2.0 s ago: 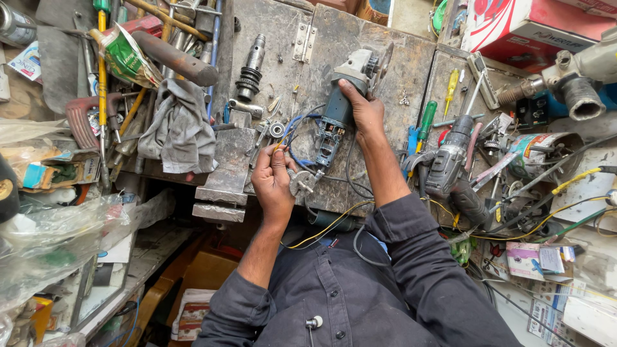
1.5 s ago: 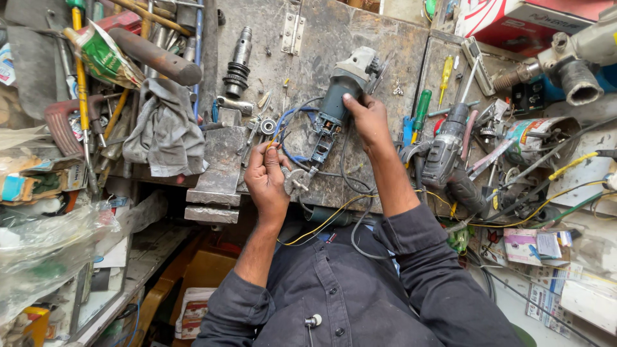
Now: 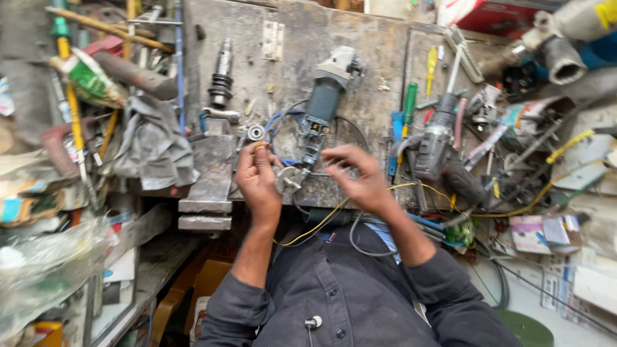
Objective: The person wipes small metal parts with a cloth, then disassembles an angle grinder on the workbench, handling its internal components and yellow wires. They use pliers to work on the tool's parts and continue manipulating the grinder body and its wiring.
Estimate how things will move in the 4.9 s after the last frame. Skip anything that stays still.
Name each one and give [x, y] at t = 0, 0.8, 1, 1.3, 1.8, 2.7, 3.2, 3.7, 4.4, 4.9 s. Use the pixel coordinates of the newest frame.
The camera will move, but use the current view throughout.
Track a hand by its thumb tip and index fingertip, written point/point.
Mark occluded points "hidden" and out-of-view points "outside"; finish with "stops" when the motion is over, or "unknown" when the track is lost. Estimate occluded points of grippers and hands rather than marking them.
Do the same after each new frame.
grey power plug with cord: [290, 179] [286, 162] [279, 169] [276, 163] [275, 164] [262, 163] [245, 148] [221, 141] [242, 173] [259, 198]
yellow and black test wires: [319, 227] [306, 241] [305, 242] [302, 244] [301, 243] [302, 241] [322, 228] [329, 218] [327, 211] [371, 194]
left hand: [263, 149]/[269, 146] [260, 178]/[272, 159] [265, 184]/[270, 161] [269, 188]/[270, 164] [267, 188]/[269, 167] [259, 186]/[257, 163] [240, 179]/[248, 181] [221, 166]/[222, 156] [269, 166]/[275, 168] [345, 160]/[338, 164]
right hand: [335, 169]/[331, 154] [284, 167]/[284, 161] [281, 174]/[281, 165] [279, 176]/[282, 163] [278, 174]/[281, 162] [285, 177]/[288, 165] [383, 145]/[385, 139] [430, 144]/[433, 140] [610, 170]/[616, 167] outside

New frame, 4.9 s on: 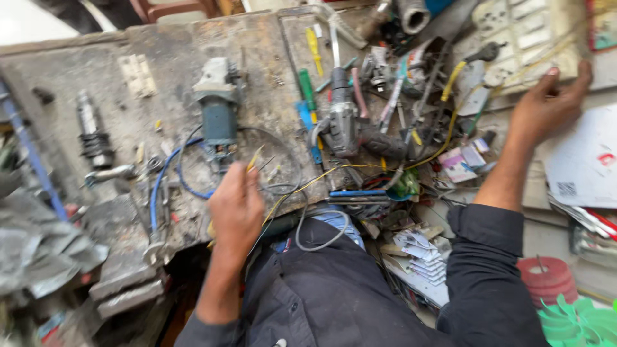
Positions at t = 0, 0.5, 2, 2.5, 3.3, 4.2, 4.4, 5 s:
yellow and black test wires: [289, 195] [251, 192] [264, 231] stops
green-handled long-nose pliers: hidden hidden hidden hidden hidden [384, 50] [383, 64] [301, 178]
left hand: [253, 170]/[249, 176] [300, 125]/[296, 120] [213, 183]/[200, 171] [219, 189]/[208, 178] [228, 193]/[218, 182] [247, 176]/[211, 162] [250, 172]/[219, 159] [247, 165]/[230, 156]

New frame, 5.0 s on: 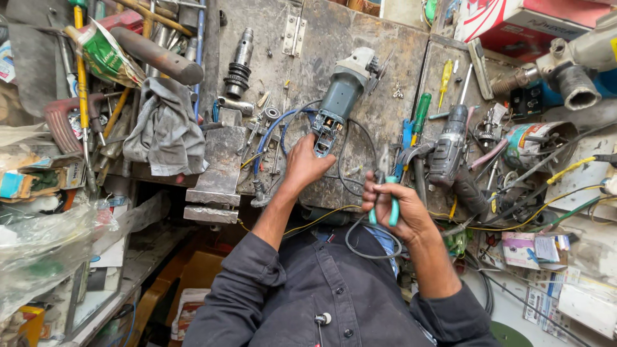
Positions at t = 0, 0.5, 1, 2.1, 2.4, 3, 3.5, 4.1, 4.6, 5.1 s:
green-handled long-nose pliers: [384, 191] [351, 166] [353, 161] [352, 159] [351, 160] [358, 173] [373, 169] [359, 148] [386, 146] [368, 146]
grey cloth rag: [167, 130] [167, 130] [167, 130] [167, 130] [167, 130] [167, 130] [175, 118] [301, 159] [309, 185] [296, 173]
left hand: [331, 155]/[318, 140] [335, 154]/[329, 141] [341, 152]/[333, 140] [344, 149]/[329, 142] [344, 149]/[329, 142] [333, 173]/[305, 146] [182, 129]/[164, 133] [334, 169]/[331, 148] [337, 174]/[333, 177] [359, 176]/[354, 153]
right hand: [378, 182]/[365, 169] [363, 187]/[360, 156] [368, 183]/[374, 146] [363, 183]/[362, 156] [361, 183]/[357, 158] [370, 203]/[350, 187] [388, 157]/[367, 153] [369, 153]/[348, 135] [421, 139]/[404, 124] [384, 148]/[368, 125]

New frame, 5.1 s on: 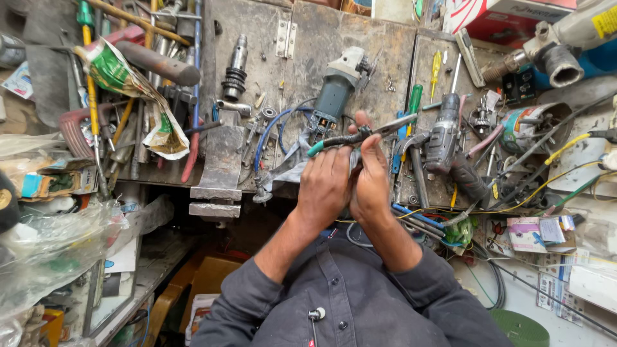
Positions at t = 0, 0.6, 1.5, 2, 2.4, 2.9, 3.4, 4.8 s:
green-handled long-nose pliers: [362, 137] [435, 124] [376, 152] stops
grey cloth rag: [294, 166] [307, 160] [315, 158] [311, 153] [363, 197] [326, 165] [348, 182] [334, 166]
left hand: [354, 165]/[347, 143] [324, 170]/[316, 169] [315, 146]/[283, 117] [307, 140]/[305, 128] [369, 179]/[351, 132] [335, 146]/[331, 147] [384, 209]/[385, 154] [380, 162]/[370, 159]
right hand: [376, 137]/[361, 116] [455, 119]/[430, 114] [323, 160]/[306, 133] [337, 143]/[321, 124] [386, 141]/[340, 123] [330, 182]/[319, 170] [348, 166]/[339, 142] [386, 163]/[353, 155]

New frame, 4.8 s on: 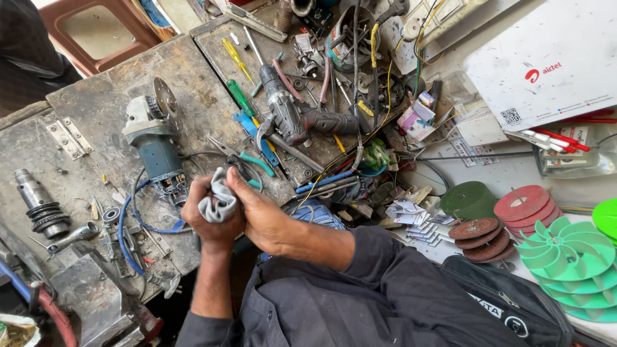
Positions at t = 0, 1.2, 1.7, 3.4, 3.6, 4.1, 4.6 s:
grey cloth rag: [218, 199] [42, 309] [15, 303] [7, 308] [4, 311] outside outside
left hand: [226, 180]/[217, 184] [40, 261]/[7, 279] [33, 280]/[6, 293] outside [3, 322]/outside [13, 309]/outside [118, 240]/[99, 245]
right hand: [244, 169]/[211, 186] [357, 127]/[359, 115] [314, 129]/[311, 96] [320, 70]/[317, 60] [308, 33]/[304, 28] [310, 35]/[307, 36] [321, 67]/[316, 62]

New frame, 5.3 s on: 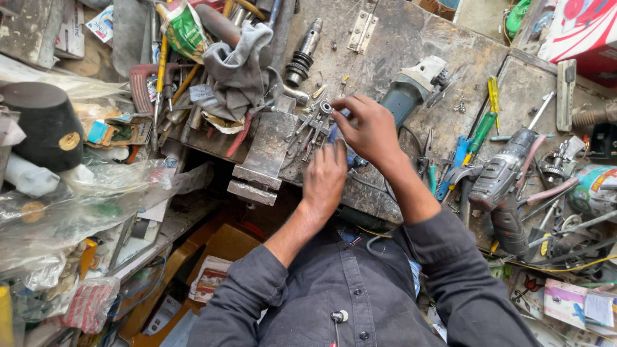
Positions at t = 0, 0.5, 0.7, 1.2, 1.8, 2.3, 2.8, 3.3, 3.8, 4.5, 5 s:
grey cordless drill: [500, 177] [500, 177] [500, 177] [500, 177] [476, 181] [537, 168] [494, 153] [492, 166] [495, 173] [501, 168] [501, 168]
small steel ball bearing: [326, 107] [343, 99] [338, 95] [332, 91] stops
tiny dark metal part: hidden hidden hidden hidden hidden hidden hidden hidden [519, 242] [425, 216] [345, 191]
left hand: [334, 165]/[336, 139] [338, 183]/[345, 155] [335, 183]/[341, 155] [338, 178]/[339, 163] [453, 219]/[481, 178] [491, 183]/[527, 157] [475, 171]/[507, 152] [466, 179]/[506, 169] [468, 192]/[507, 175] [438, 227]/[440, 225] [346, 196]/[349, 194]
right hand: [333, 116]/[335, 107] [346, 100]/[349, 94] [343, 94]/[345, 89] [380, 150]/[380, 141] [475, 231]/[515, 216] [555, 209]/[616, 189] [565, 285]/[565, 280] [508, 240]/[515, 232] [500, 242]/[501, 247] [429, 229]/[421, 224] [430, 201]/[431, 200]

